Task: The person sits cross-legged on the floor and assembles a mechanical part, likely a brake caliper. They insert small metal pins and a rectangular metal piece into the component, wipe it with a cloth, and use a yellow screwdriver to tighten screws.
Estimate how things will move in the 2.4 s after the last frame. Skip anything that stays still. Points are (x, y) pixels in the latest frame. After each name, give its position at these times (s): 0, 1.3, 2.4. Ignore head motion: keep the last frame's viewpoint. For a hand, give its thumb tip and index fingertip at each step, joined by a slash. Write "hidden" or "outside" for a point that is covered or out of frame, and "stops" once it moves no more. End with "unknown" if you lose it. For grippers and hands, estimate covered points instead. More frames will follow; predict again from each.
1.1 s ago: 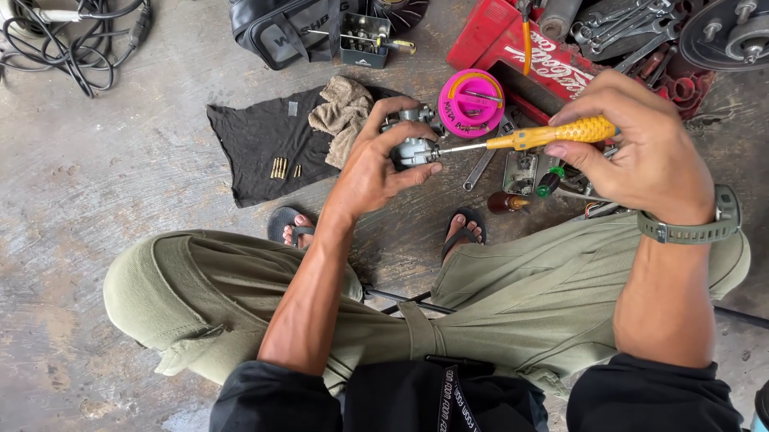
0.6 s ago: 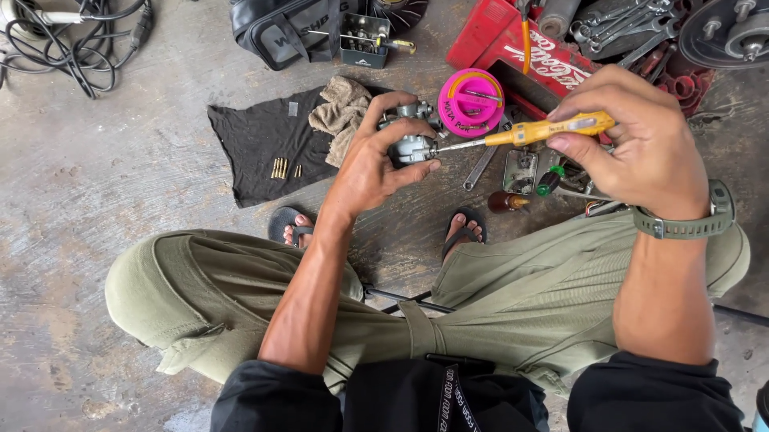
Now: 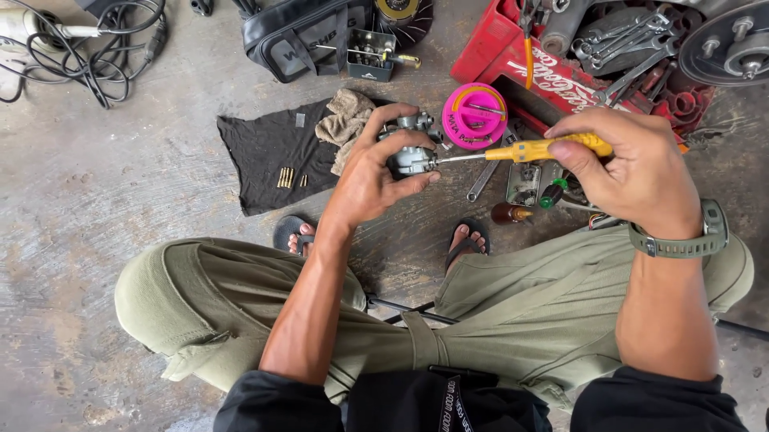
yellow-handled screwdriver: (530, 151) (545, 145) (534, 143)
right hand: (556, 140)/(563, 139) (580, 141)/(586, 125) (569, 144)/(572, 124)

